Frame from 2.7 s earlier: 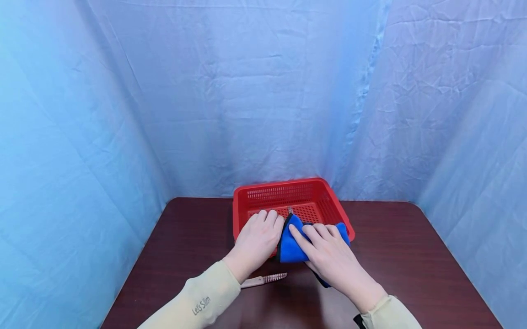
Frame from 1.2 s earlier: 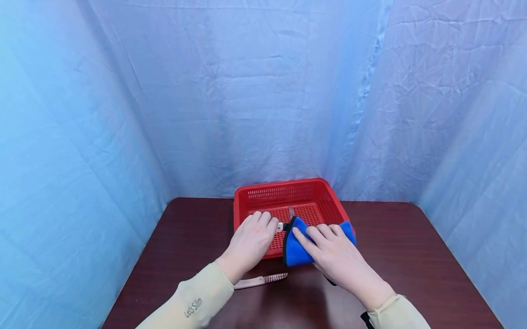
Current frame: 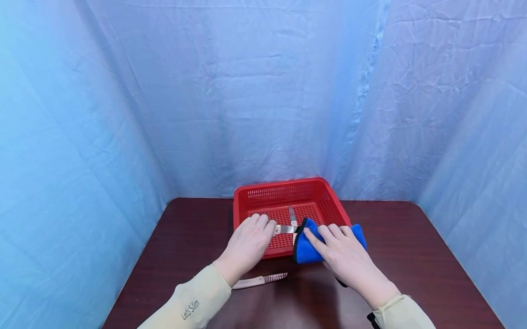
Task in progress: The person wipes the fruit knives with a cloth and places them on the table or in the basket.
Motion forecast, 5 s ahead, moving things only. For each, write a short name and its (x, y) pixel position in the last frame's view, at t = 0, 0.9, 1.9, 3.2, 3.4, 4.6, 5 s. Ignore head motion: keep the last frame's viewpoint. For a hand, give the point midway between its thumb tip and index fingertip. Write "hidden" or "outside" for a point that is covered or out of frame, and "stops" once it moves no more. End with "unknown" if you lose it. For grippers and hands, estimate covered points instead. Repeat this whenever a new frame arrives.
blue cloth with black trim: (326, 242) (315, 241) (325, 241) (312, 242) (313, 242) (329, 237) (313, 241)
right hand: (313, 246) (300, 243) (310, 243) (296, 242) (297, 242) (314, 239) (298, 240)

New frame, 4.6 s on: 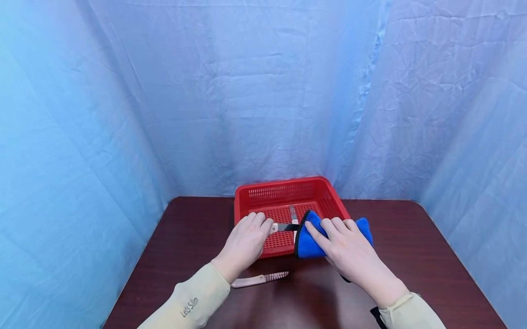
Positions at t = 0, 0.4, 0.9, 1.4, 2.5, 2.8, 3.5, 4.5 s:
blue cloth with black trim: (329, 237) (313, 241) (321, 241) (330, 240) (317, 238) (318, 240) (333, 238) (333, 233)
right hand: (315, 239) (299, 240) (306, 241) (316, 242) (303, 239) (303, 238) (319, 241) (321, 236)

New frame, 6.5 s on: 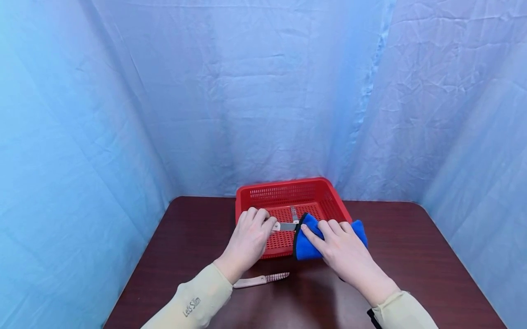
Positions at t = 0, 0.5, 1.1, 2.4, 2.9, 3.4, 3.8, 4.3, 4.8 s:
blue cloth with black trim: (327, 239) (336, 236) (318, 237) (336, 236) (322, 237) (317, 241) (325, 239) (333, 237) (338, 234)
right hand: (312, 238) (323, 240) (301, 238) (321, 240) (305, 238) (300, 240) (309, 239) (317, 238) (323, 237)

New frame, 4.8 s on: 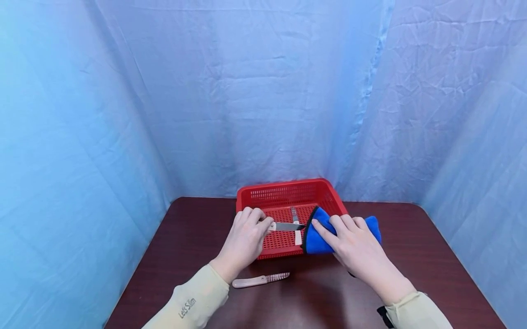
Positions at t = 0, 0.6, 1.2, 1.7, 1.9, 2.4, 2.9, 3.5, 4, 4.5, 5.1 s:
blue cloth with black trim: (338, 233) (318, 235) (325, 237) (334, 235) (338, 232) (325, 231) (317, 235) (328, 235) (338, 233) (320, 234) (322, 236)
right hand: (323, 237) (300, 235) (307, 237) (318, 235) (321, 235) (306, 232) (299, 236) (311, 235) (322, 236) (302, 235) (305, 236)

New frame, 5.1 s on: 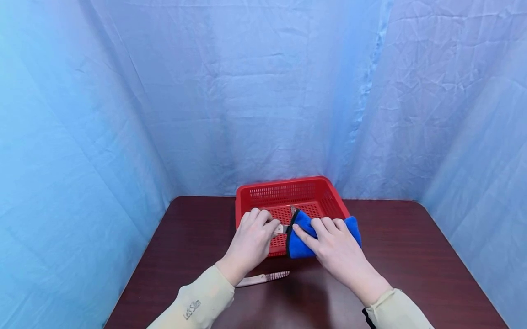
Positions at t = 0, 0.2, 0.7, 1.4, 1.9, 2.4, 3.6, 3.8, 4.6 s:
fruit knife with cream handle: (280, 228) (278, 228) (275, 227) (262, 218) (264, 210) (268, 203) (272, 205) (272, 205) (274, 219)
blue cloth with black trim: (321, 235) (325, 235) (332, 236) (344, 240) (345, 250) (339, 264) (335, 286) stops
left hand: (280, 227) (279, 227) (276, 225) (263, 218) (266, 210) (272, 205) (275, 206) (276, 207) (276, 221)
right hand: (304, 235) (308, 236) (318, 236) (329, 243) (328, 256) (322, 269) (322, 285) stops

